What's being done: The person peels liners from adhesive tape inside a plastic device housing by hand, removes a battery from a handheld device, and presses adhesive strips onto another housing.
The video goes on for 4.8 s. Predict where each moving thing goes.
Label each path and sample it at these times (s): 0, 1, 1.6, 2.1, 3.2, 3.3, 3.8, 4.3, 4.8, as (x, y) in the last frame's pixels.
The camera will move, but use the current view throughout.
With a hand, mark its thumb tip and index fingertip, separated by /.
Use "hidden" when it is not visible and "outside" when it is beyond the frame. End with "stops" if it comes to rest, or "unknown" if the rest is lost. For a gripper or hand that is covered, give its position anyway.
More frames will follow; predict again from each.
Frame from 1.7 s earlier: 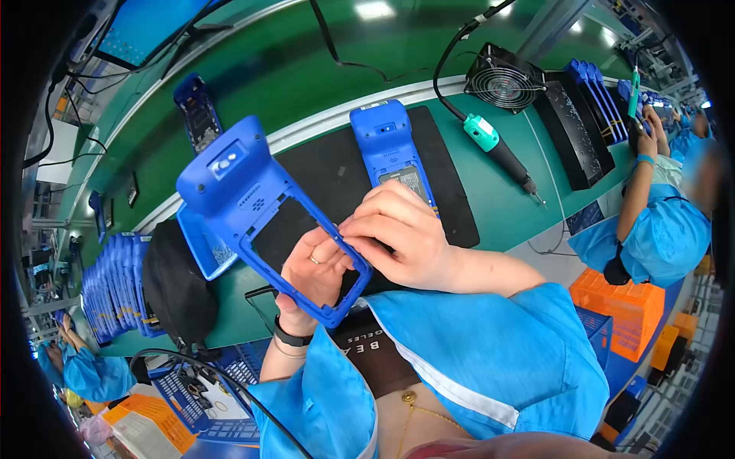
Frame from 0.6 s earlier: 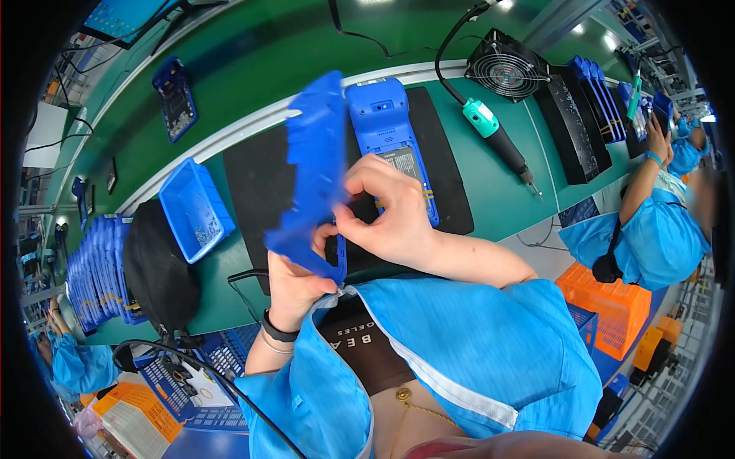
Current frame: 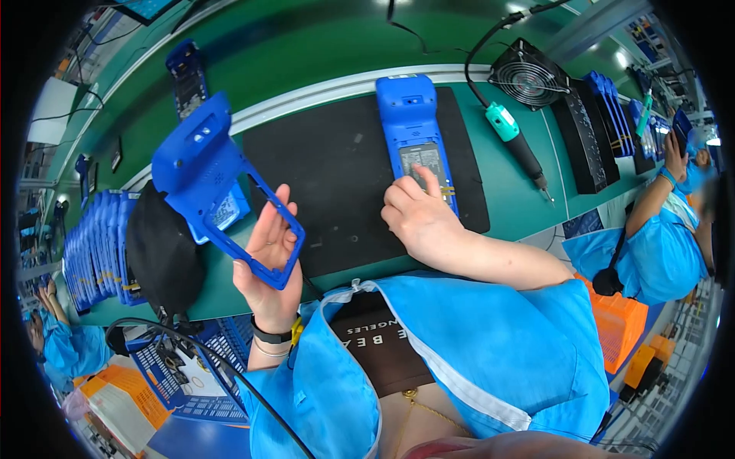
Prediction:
blue plastic back housing: (224, 189) (233, 194) (270, 163) (283, 180) (281, 177) (293, 181) (275, 170) (338, 161) (317, 176)
left hand: (226, 263)/(274, 198) (214, 288)/(280, 206) (255, 259)/(324, 194) (294, 268)/(313, 191) (284, 270)/(317, 198) (304, 279)/(319, 198) (279, 260)/(311, 194) (333, 236)/(282, 189) (244, 266)/(220, 240)
right hand: (397, 225)/(397, 220) (269, 201)/(260, 190) (333, 189)/(335, 173) (337, 197)/(339, 187) (337, 202)/(339, 196) (338, 200)/(343, 194) (328, 197)/(331, 192) (350, 185)/(325, 140) (333, 144)/(330, 132)

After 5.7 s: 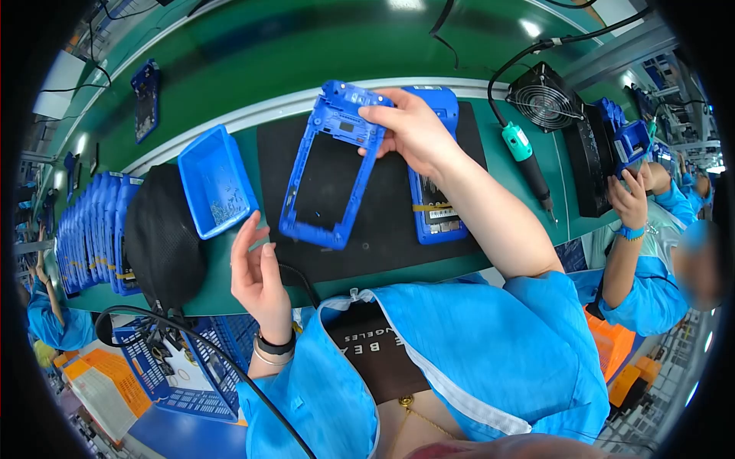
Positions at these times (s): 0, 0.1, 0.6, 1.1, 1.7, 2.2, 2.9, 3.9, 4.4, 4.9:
blue plastic back housing: (338, 158) (346, 159) (352, 172) (347, 179) (267, 188) (199, 217) (157, 233) (172, 147) (304, 10) (351, 1)
left hand: (265, 247)/(252, 220) (275, 244)/(261, 215) (296, 243)/(314, 221) (289, 245)/(305, 224) (256, 260)/(281, 185) (186, 271)/(236, 200) (158, 283)/(184, 219) (188, 218)/(230, 144) (301, 182)/(306, 155) (380, 186)/(377, 158)
right hand: (359, 117)/(362, 105) (363, 114)/(369, 100) (377, 110)/(368, 98) (392, 112)/(366, 95) (343, 154)/(337, 99) (324, 229)/(319, 214) (328, 212)/(324, 206) (278, 214)/(288, 230) (314, 33)/(313, 49) (494, 177)/(491, 157)

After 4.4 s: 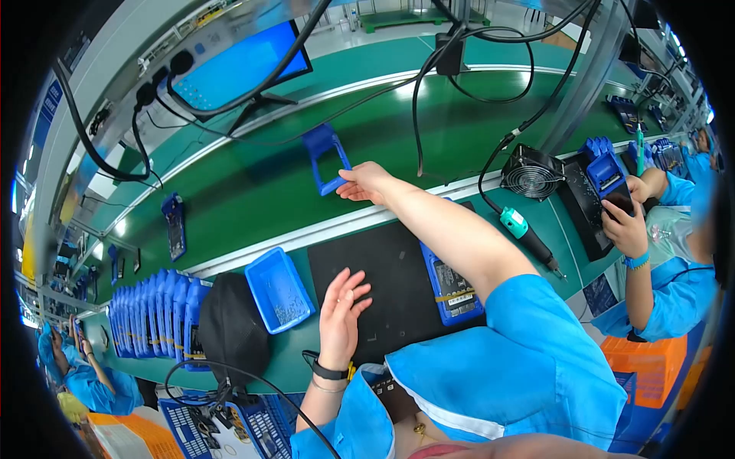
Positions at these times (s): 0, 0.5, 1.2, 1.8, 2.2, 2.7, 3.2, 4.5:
blue plastic back housing: (327, 158) (298, 191) stops
blue handheld device body: (449, 280) (449, 280) (451, 263) (436, 261) (427, 249) (410, 270) (423, 266) (419, 288)
blue plastic back housing: (439, 275) (439, 275) (447, 253) (432, 253) (427, 237) (410, 258) (421, 254) (412, 278)
black rectangular battery: (454, 285) (454, 285) (459, 281) (438, 277) (419, 269) (404, 287) (425, 281) (437, 306)
yellow rubber band: (455, 294) (455, 294) (465, 291) (447, 299) (434, 304) (387, 324) hidden hidden
left hand: (347, 291)/(348, 270) (404, 287)/(400, 267) (451, 296)/(450, 296) (475, 315)/(454, 316) (446, 321)/(438, 332) (400, 340)/(400, 348) (269, 299)/(268, 309) (349, 357)/(321, 315)
right hand: (338, 169)/(340, 181) (490, 262)/(486, 247) (438, 239)/(452, 193) (415, 233)/(433, 192) (414, 208)/(435, 176) (402, 229)/(420, 201) (409, 223)/(413, 197) (389, 259)/(371, 216)

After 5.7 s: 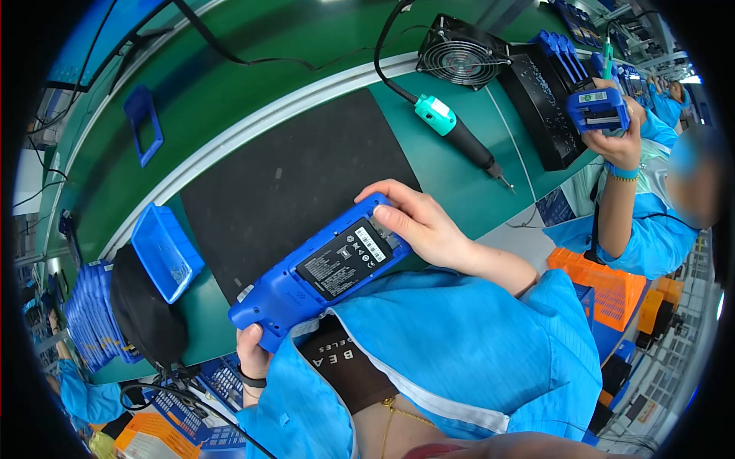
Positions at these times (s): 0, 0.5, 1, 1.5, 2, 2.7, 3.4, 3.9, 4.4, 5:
blue handheld device body: (319, 270) (317, 282) (308, 274) (327, 289) (308, 264) (317, 277) (330, 287) (313, 274) (320, 284) (336, 263)
blue plastic back housing: (304, 277) (305, 287) (296, 280) (316, 294) (301, 266) (309, 279) (314, 292) (297, 281) (305, 289) (323, 270)
black rectangular battery: (345, 258) (348, 268) (335, 256) (356, 278) (343, 249) (353, 262) (354, 283) (330, 269) (345, 283) (362, 253)
left hand: (251, 326)/(263, 291) (257, 335)/(272, 296) (241, 321)/(258, 286) (261, 329)/(284, 290) (226, 300)/(256, 268) (241, 300)/(263, 270) (233, 327)/(256, 294) (215, 310)/(233, 287) (213, 314)/(235, 288) (258, 303)/(272, 278)
right hand: (375, 214)/(363, 201) (385, 214)/(369, 205) (379, 232)/(372, 219) (402, 260)/(393, 251) (390, 198)/(370, 203) (398, 224)/(386, 226) (394, 255)/(387, 247) (380, 258)/(371, 199) (398, 282)/(377, 261) (394, 230)/(388, 215)

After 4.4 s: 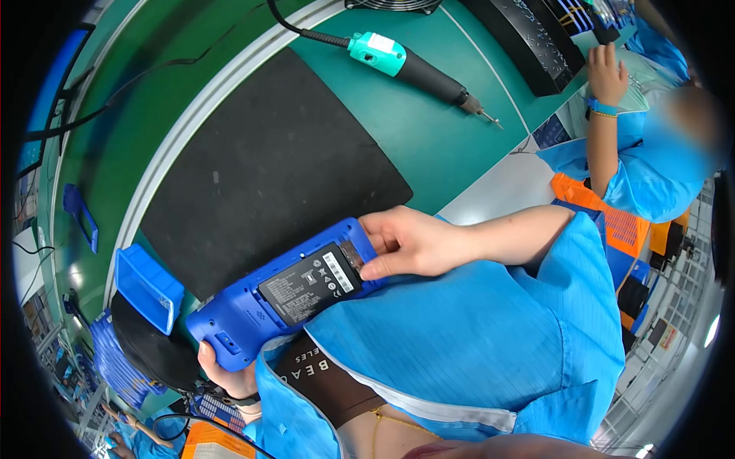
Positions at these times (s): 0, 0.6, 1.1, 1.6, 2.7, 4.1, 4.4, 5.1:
blue handheld device body: (283, 293) (290, 268) (289, 291) (284, 293) (310, 300) (255, 220) (258, 221) (229, 238)
blue plastic back housing: (268, 303) (278, 279) (284, 297) (280, 297) (297, 302) (247, 234) (248, 234) (218, 239)
black rectangular battery: (309, 285) (309, 254) (307, 283) (301, 285) (342, 301) (277, 193) (281, 203) (253, 245)
left hand: (195, 347)/(209, 312) (231, 324)/(243, 289) (245, 348)/(249, 300) (266, 361)/(247, 300) (232, 329)/(246, 283) (230, 301)/(212, 265) (222, 294)/(209, 264) (155, 230)/(180, 220)
right hand: (363, 277)/(337, 253) (336, 225)/(331, 202) (367, 232)/(356, 208) (351, 207)/(331, 179) (399, 303)/(396, 288) (329, 145)/(328, 122) (337, 156)/(339, 132) (324, 238)/(265, 234)

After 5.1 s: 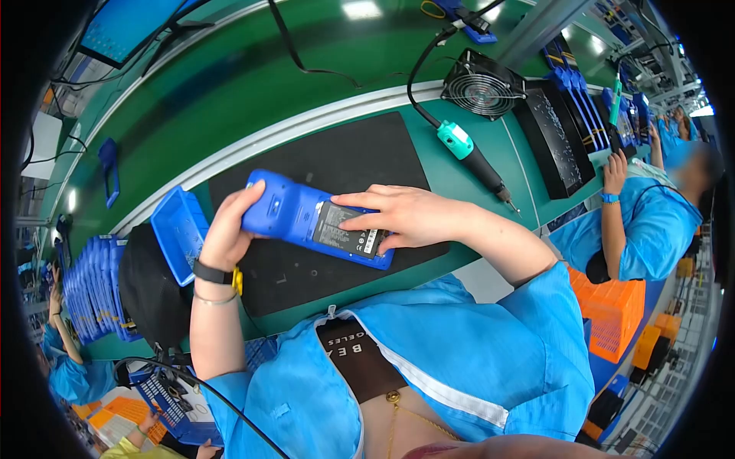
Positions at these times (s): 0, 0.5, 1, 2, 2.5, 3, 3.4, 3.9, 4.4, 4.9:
blue handheld device body: (317, 220) (315, 209) (316, 242) (322, 260) (341, 289) (343, 286) (347, 309) (324, 269) (308, 228) (277, 214)
blue plastic back housing: (308, 217) (304, 203) (306, 241) (318, 263) (329, 296) (327, 293) (340, 312) (319, 273) (320, 227) (413, 187)
black rectangular battery: (348, 228) (334, 223) (282, 89) (273, 95) stops
left hand: (257, 183)/(274, 189) (263, 175)/(269, 174) (253, 233)/(264, 234) (271, 295)/(271, 248) (265, 327)/(277, 294) (253, 320)/(270, 297) (278, 339)/(290, 299) (263, 312)/(271, 268) (237, 247)/(254, 234) (209, 227)/(224, 215)
right hand: (388, 250)/(349, 229) (358, 227)/(339, 207) (303, 98)/(291, 84) (408, 212)/(397, 198) (413, 270)/(405, 235) (413, 278)/(399, 253) (429, 302)/(415, 277) (405, 239)/(400, 196) (394, 183)/(385, 151) (481, 174)/(481, 149)

